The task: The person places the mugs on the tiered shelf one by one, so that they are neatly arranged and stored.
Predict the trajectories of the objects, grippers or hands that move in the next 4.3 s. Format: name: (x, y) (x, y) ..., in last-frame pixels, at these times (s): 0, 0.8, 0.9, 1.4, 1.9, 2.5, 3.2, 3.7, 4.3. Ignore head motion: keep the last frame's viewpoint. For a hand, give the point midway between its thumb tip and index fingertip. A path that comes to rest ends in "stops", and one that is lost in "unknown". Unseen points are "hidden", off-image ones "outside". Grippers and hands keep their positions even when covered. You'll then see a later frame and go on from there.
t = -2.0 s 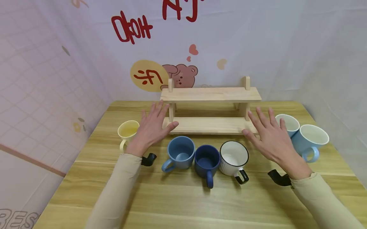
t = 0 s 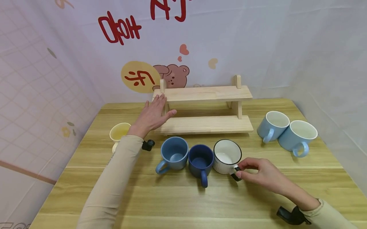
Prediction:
white mug with black rim and handle: (227, 158) (228, 156) (229, 155) (235, 123) (234, 96) (231, 84) (227, 81) stops
right hand: (238, 174) (246, 168) (246, 165) (251, 137) (245, 106) (238, 88) (231, 84) (229, 85) (237, 103)

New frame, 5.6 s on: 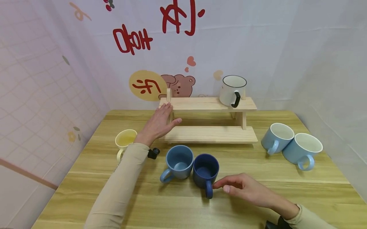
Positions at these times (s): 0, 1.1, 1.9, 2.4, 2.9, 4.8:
dark navy mug: (206, 171) (206, 171) (210, 171) (211, 169) (218, 149) (211, 92)
right hand: (220, 189) (210, 193) (220, 192) (224, 187) (228, 164) (210, 97)

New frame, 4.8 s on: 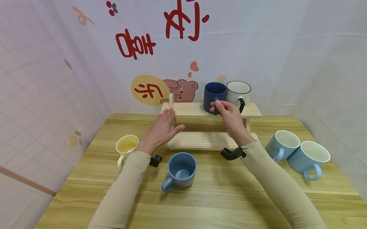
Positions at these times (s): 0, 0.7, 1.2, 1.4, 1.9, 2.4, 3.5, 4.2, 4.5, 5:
steel blue mug: (182, 170) (182, 170) (182, 170) (182, 170) (182, 170) (182, 170) (182, 170) (182, 169) (182, 169) (181, 152)
right hand: (214, 102) (212, 102) (220, 114) (225, 124) (236, 144) (238, 151) (240, 154) stops

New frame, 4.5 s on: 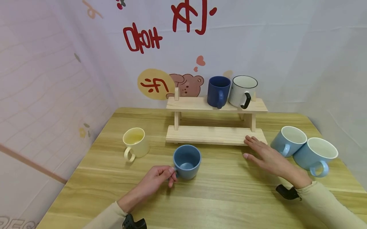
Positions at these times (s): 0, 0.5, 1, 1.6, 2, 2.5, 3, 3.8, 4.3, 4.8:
steel blue mug: (187, 162) (186, 145) (191, 121) (196, 102) (194, 91) (194, 86) (194, 89) stops
left hand: (175, 177) (174, 161) (181, 138) (191, 115) (192, 101) (195, 94) (196, 95) (197, 99) (189, 109) (182, 124)

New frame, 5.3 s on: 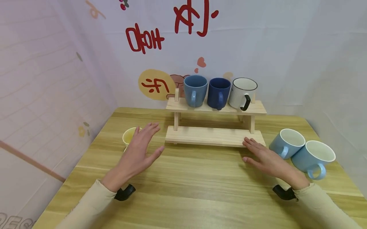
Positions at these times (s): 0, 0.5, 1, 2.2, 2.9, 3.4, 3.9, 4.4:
pale yellow mug: (130, 137) (130, 137) (130, 137) (137, 141) (138, 143) (148, 136) (161, 130) (171, 124)
left hand: (161, 138) (130, 144) (116, 150) (132, 154) (129, 155) (139, 150) (152, 143) (165, 136)

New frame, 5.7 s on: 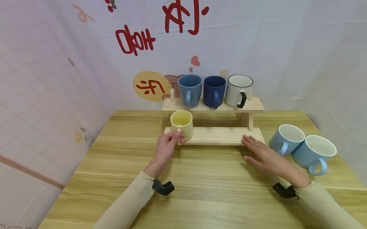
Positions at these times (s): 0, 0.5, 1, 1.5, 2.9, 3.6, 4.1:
left hand: (182, 135) (185, 134) (184, 136) (177, 141) (169, 137) stops
right hand: (243, 150) (243, 150) (243, 150) (243, 150) (267, 144) (293, 157) (289, 152)

